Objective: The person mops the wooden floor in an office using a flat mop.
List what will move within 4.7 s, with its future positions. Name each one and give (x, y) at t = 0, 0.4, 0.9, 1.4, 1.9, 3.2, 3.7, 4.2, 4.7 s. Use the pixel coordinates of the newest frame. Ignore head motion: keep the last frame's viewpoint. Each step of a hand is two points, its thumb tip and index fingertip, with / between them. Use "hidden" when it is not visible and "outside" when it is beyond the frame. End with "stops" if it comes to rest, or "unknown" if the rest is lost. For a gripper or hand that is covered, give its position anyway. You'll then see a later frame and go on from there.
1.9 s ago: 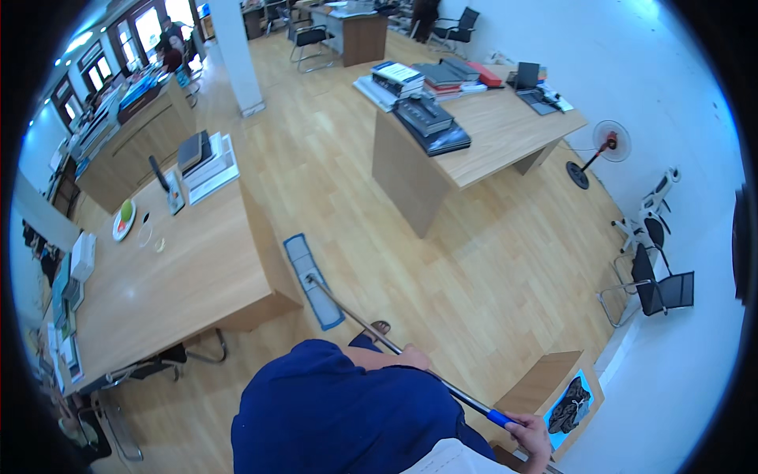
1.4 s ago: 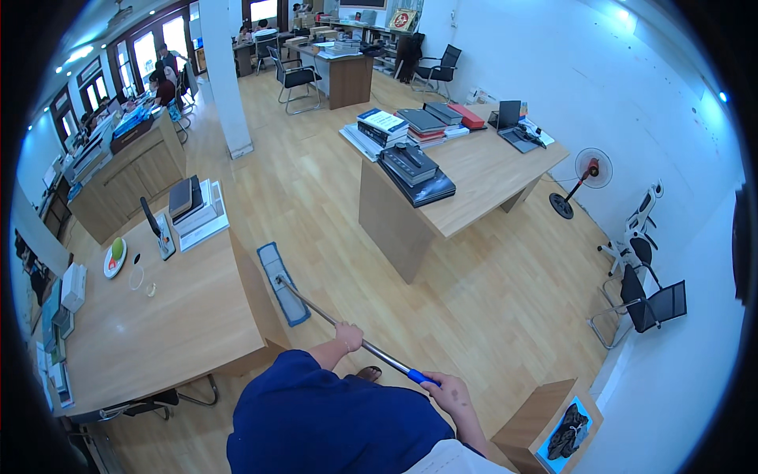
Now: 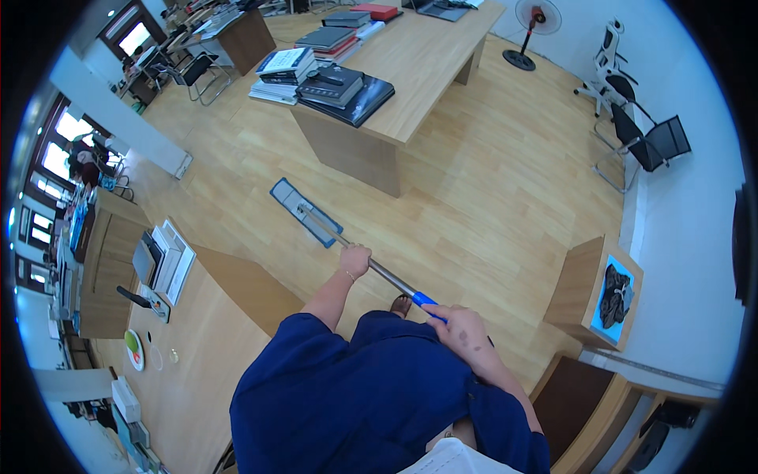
flat mop with metal pole and blue grip: (307, 213) (356, 228) (456, 296) (415, 295) (301, 249) (406, 385) (438, 362) (450, 327) (434, 355)
left hand: (367, 259)/(367, 260) (424, 291)/(423, 290) (505, 403)/(504, 400) (497, 384)/(497, 381) (377, 298)/(377, 297) (482, 416)/(482, 413) (467, 373)/(462, 373) (457, 335)/(457, 320) (389, 469)/(391, 467)
right hand: (434, 322)/(431, 308) (504, 376)/(507, 361) outside (595, 467)/(595, 458) (434, 392)/(433, 387) outside outside (446, 473)/(441, 470) (345, 383)/(339, 365)

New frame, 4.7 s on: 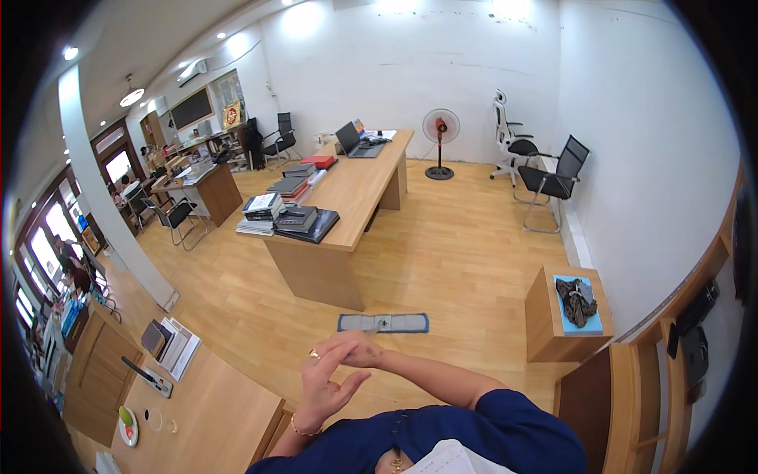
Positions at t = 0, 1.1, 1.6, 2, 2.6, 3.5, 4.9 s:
flat mop with metal pole and blue grip: (383, 324) (510, 330) (522, 352) (447, 406) (434, 447) (591, 426) outside
left hand: (358, 368)/(353, 345) (463, 416)/(470, 408) (465, 462)/(472, 458) outside unknown
right hand: (326, 360)/(321, 345) (448, 379)/(453, 379) (449, 398)/(457, 398) (347, 457)/(358, 450) outside (510, 456)/(523, 454) outside

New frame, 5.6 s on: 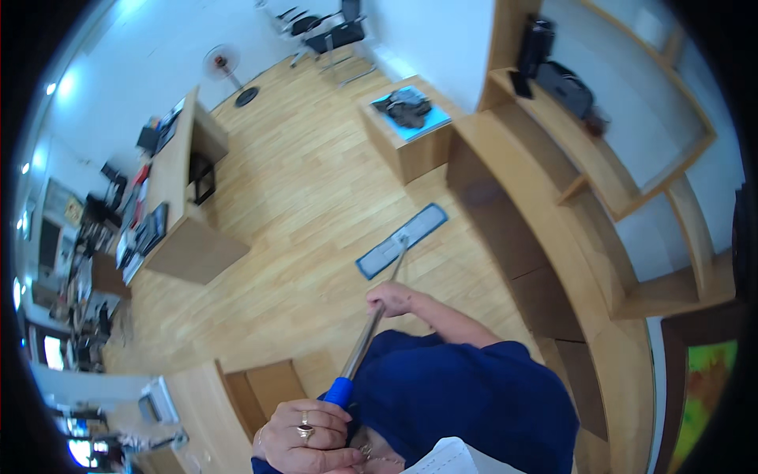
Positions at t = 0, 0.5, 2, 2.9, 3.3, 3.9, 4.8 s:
flat mop with metal pole and blue grip: (403, 241) (412, 276) (543, 414) (444, 376) (435, 361) (340, 418) (445, 386)
left hand: outside/(346, 455) outside outside (539, 315)/(527, 311) (504, 324)/(496, 323) (436, 350)/(426, 354) (556, 364)/(549, 359)
right hand: (368, 311)/(375, 307) (377, 330)/(383, 329) (473, 375)/(475, 374) (600, 440)/(608, 431) (578, 457)/(580, 460) (545, 437)/(541, 428) (640, 466)/(636, 461)

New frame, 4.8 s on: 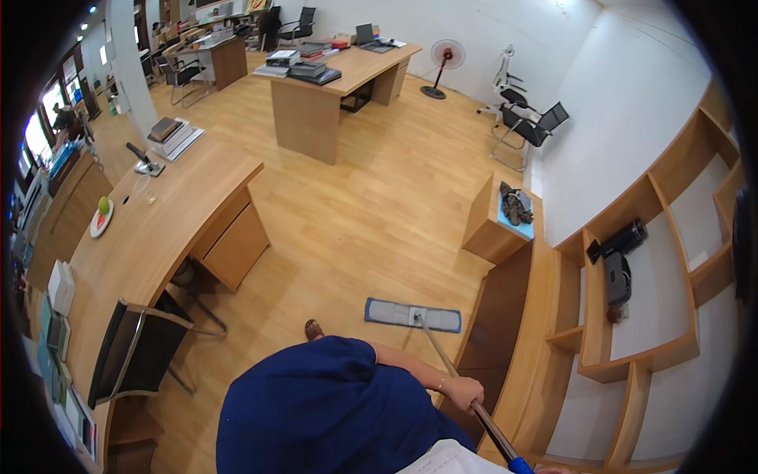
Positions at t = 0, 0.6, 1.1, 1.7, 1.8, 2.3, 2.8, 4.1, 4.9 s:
flat mop with metal pole and blue grip: (416, 316) (327, 270) (274, 273) (250, 317) (253, 316) (242, 316) (249, 303) (449, 376) (331, 327)
left hand: (470, 412)/(467, 405) (410, 346)/(408, 344) (365, 325)/(359, 322) (360, 350)/(352, 347) (364, 346)/(356, 343) (350, 366)/(346, 360) (310, 379)/(296, 376) (435, 451)/(433, 448) (377, 411)/(370, 406)
right hand: outside (497, 439)/(492, 427) (431, 405)/(423, 395) (472, 419)/(456, 415) (482, 411)/(466, 409) (452, 461)/(441, 447) outside outside outside

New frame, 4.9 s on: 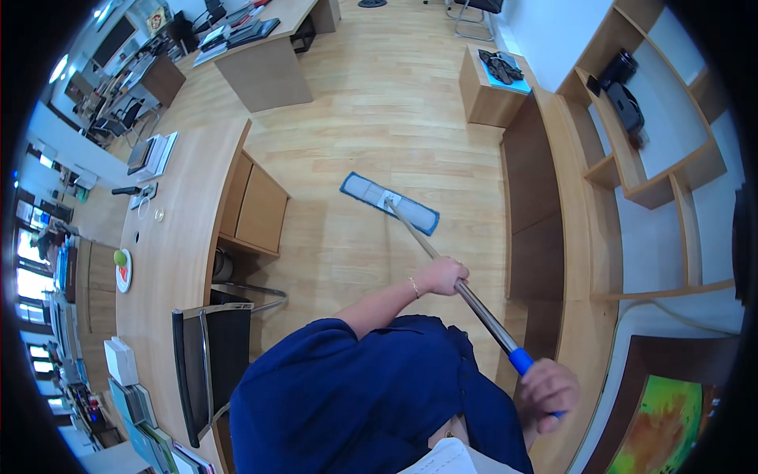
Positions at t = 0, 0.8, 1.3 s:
flat mop with metal pole and blue grip: (390, 204) (301, 234) (419, 253)
left hand: (464, 284)/(454, 282) (394, 282)/(383, 290) (505, 333)/(492, 331)
right hand: (538, 433)/(539, 409) (473, 431)/(487, 412) (629, 446)/(628, 442)

